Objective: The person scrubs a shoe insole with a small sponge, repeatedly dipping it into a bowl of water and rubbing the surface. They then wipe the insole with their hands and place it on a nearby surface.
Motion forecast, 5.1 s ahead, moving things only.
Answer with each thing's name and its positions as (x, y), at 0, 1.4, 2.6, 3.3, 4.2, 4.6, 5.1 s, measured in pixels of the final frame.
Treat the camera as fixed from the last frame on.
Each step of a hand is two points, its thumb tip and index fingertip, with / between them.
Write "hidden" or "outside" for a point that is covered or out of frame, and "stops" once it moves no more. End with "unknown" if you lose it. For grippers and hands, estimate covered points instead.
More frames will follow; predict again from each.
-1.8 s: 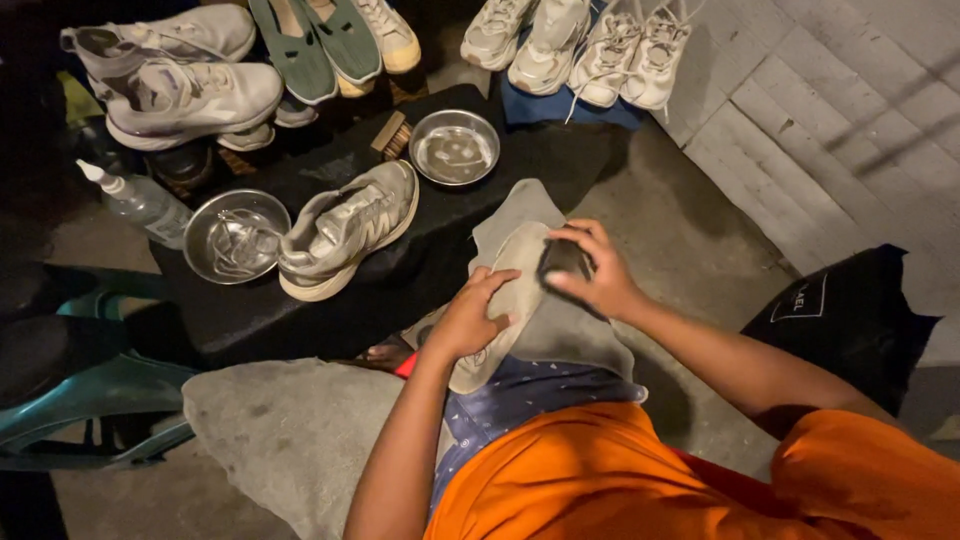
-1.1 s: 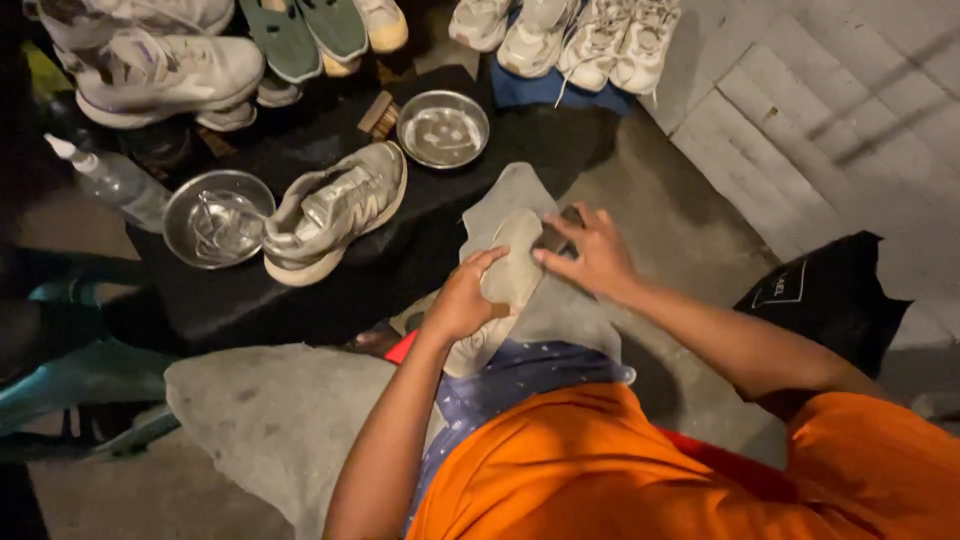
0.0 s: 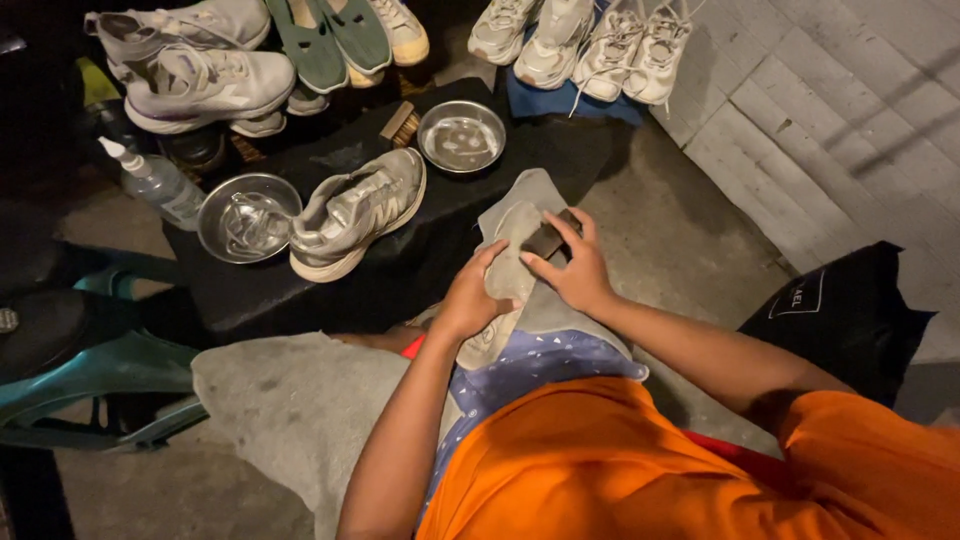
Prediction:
small dark scrubbing brush: (546, 243) (538, 270) (561, 238) (548, 244) (544, 268) (559, 226) (556, 233)
right hand: (526, 260)/(547, 214) (523, 314)/(515, 265) (538, 257)/(551, 221) (524, 272)/(531, 229) (534, 310)/(520, 262) (541, 254)/(543, 216) (542, 261)/(549, 195)

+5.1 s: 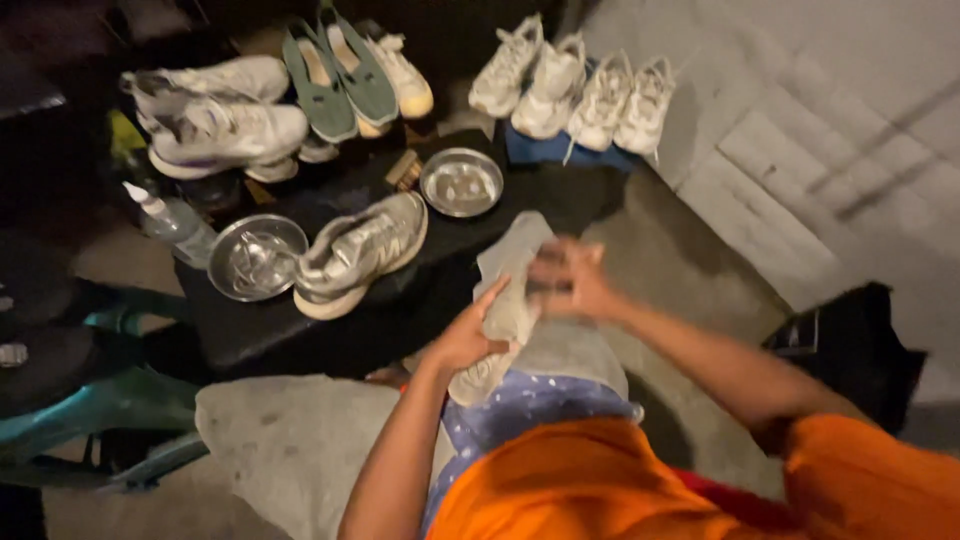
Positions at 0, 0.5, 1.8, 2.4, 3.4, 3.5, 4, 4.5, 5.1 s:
small dark scrubbing brush: (549, 272) (575, 239) (537, 272) (540, 270) (526, 295) (524, 297) (548, 270) (545, 263) (547, 260)
left hand: (510, 345)/(509, 271) (514, 347)/(510, 270) (516, 349)/(503, 264) (516, 363)/(503, 268) (520, 363)/(505, 265) (518, 364)/(506, 266) (523, 345)/(503, 266) stops
right hand: (536, 299)/(542, 235) (601, 211)/(559, 230) (523, 294)/(530, 251) (520, 294)/(527, 259) (505, 324)/(507, 275) (511, 337)/(499, 286) (528, 292)/(535, 252) (527, 281)/(535, 243) (532, 277)/(537, 240)

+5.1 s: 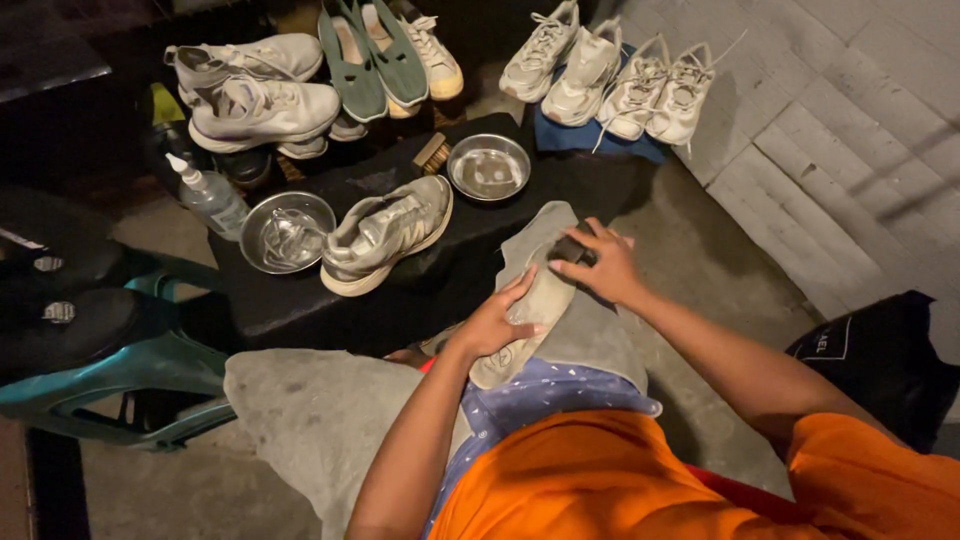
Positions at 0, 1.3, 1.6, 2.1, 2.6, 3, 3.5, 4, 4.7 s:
small dark scrubbing brush: (571, 252) (594, 225) (575, 260) (547, 255) (556, 247) (543, 283) (543, 174) (482, 168) (497, 145)
left hand: (541, 333)/(537, 268) (543, 334)/(545, 282) (547, 329)/(539, 257) (541, 329)/(508, 237) (544, 335)/(512, 237) (541, 335)/(516, 240) (540, 317)/(530, 263) (527, 299)/(523, 263) (531, 303)/(532, 267)
right hand: (555, 268)/(563, 231) (611, 218)/(588, 201) (561, 293)/(566, 239) (534, 277)/(540, 236) (538, 269)/(550, 226) (529, 322)/(534, 266) (521, 182)/(540, 156) (471, 185)/(481, 155) (485, 115)/(487, 129)

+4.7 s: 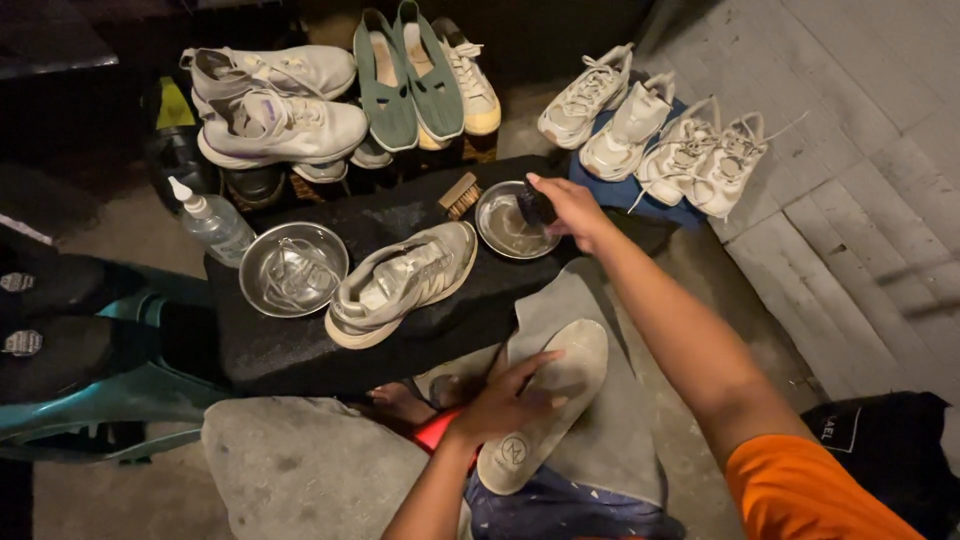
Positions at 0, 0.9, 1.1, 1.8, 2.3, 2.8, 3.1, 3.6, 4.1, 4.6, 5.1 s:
beige shoe insole: (547, 405) (549, 405) (551, 408) (556, 409) (561, 405) (563, 404) (554, 408) (567, 411) (568, 411) (566, 413) (560, 409)
small dark scrubbing brush: (538, 207) (535, 209) (534, 208) (600, 357) (593, 346) (597, 343) (587, 383) (594, 359) (603, 337) (599, 346) (578, 392)
left hand: (561, 403)/(563, 356) (565, 399)/(552, 351) (566, 404)/(553, 356) (545, 381)/(556, 359) (551, 384)/(563, 359) (550, 388)/(557, 365) (545, 390)/(551, 344) (554, 385)/(551, 326) (555, 387)/(553, 325) (550, 390)/(544, 322) (552, 390)/(539, 323)
right hand: (532, 177)/(529, 186) (508, 193)/(536, 178) (509, 203)/(544, 172) (580, 380)/(595, 335) (575, 368)/(587, 325) (576, 365)/(596, 321) (573, 422)/(576, 365) (575, 386)/(585, 337) (585, 354)/(605, 308) (585, 368)/(596, 323) (562, 431)/(561, 370)

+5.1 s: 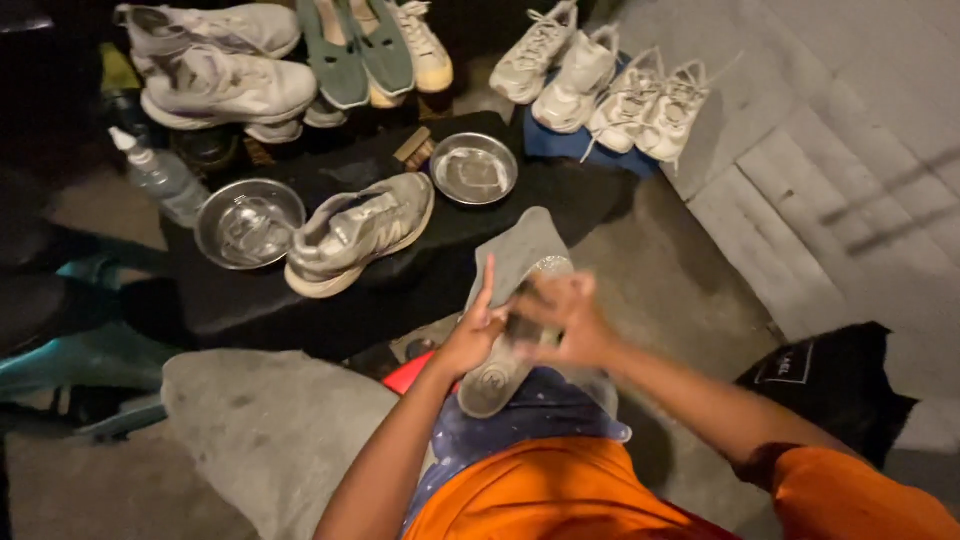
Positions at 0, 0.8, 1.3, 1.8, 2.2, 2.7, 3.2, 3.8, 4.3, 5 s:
small dark scrubbing brush: (528, 316) (549, 263) (539, 269) (541, 264) (550, 263) (549, 261) (547, 269) (558, 252) (576, 265) (568, 319)
left hand: (507, 321)/(491, 258) (524, 327)/(520, 289) (522, 325)/(518, 299) (521, 328)/(520, 325) (520, 328)/(523, 327) (524, 330)/(535, 320) (538, 350)/(536, 315) (541, 350)/(538, 313) (537, 348)/(536, 313) (538, 354)/(533, 300)
right hand: (516, 355)/(510, 296) (533, 277)/(546, 247) (521, 284)/(527, 253) (520, 281)/(525, 252) (531, 279)/(539, 248) (531, 273)/(539, 250) (529, 282)/(535, 254) (541, 261)/(553, 237) (559, 279)/(568, 250) (556, 358)/(545, 312)

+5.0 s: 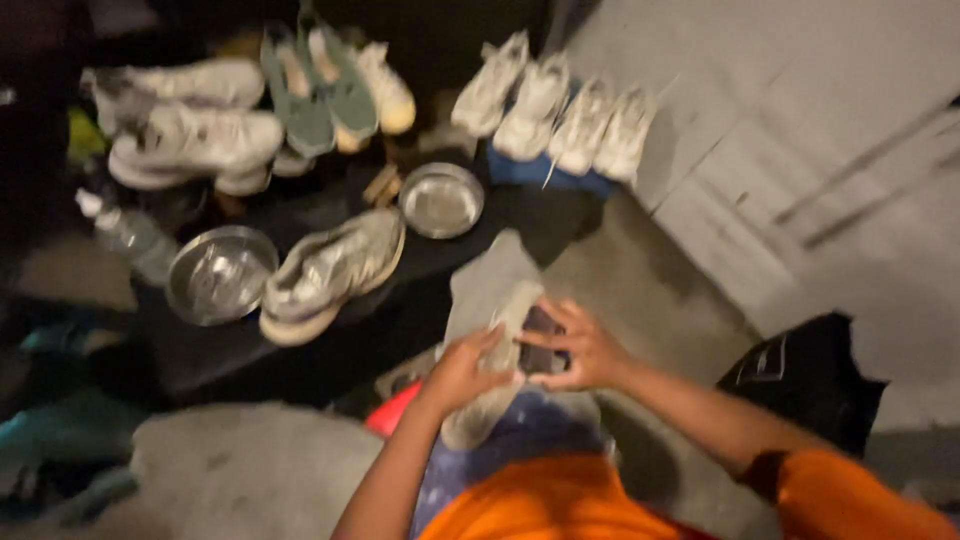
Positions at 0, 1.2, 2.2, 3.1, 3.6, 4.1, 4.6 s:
small dark scrubbing brush: (542, 341) (527, 312) (550, 258) (525, 294) (517, 310) (504, 345) (508, 339)
left hand: (516, 379)/(507, 325) (516, 380)/(498, 319) (518, 382)/(494, 313) (508, 384)/(492, 314) (505, 388)/(480, 293) (502, 417)/(467, 298) (508, 423)/(476, 296)
right hand: (535, 380)/(518, 336) (510, 338)/(518, 279) (570, 235)/(543, 237) (508, 312)/(520, 276) (501, 332)/(506, 288) (490, 388)/(490, 336) (498, 371)/(497, 321)

